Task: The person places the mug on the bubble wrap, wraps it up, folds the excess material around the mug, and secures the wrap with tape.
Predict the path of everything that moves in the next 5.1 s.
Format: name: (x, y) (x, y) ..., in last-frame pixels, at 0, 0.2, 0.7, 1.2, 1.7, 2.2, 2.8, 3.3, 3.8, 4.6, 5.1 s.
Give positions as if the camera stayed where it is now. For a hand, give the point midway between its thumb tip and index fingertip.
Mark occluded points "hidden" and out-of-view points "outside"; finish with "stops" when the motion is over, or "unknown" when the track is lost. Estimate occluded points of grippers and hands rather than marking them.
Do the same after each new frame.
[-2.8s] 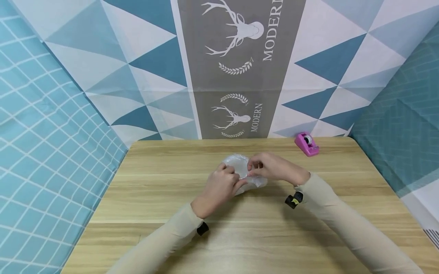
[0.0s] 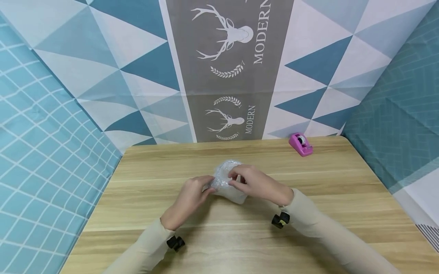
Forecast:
bubble-wrapped white mug: (229, 182) (230, 182) (231, 183) (230, 184) (229, 183) (227, 182) (221, 178) (216, 175) (213, 173) (210, 170) (208, 169)
left hand: (211, 186) (210, 186) (209, 183) (210, 182) (208, 182) (205, 181) (199, 176) (195, 174) (193, 172) (188, 171) (187, 171)
right hand: (225, 182) (232, 181) (240, 178) (238, 179) (237, 179) (234, 180) (228, 176) (223, 172) (221, 171) (217, 168) (214, 165)

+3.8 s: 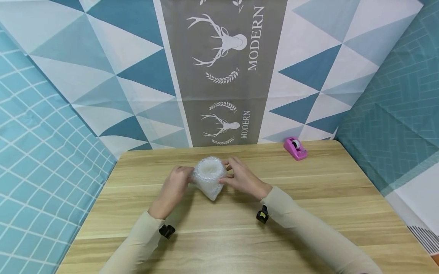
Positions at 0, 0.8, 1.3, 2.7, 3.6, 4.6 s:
bubble-wrapped white mug: (209, 177) (206, 174) (204, 173) (196, 166) (193, 162) (189, 158)
left hand: (189, 176) (184, 175) (183, 175) (173, 170) (171, 166) (169, 160)
right hand: (217, 175) (213, 171) (210, 169) (200, 163) (195, 159) (190, 158)

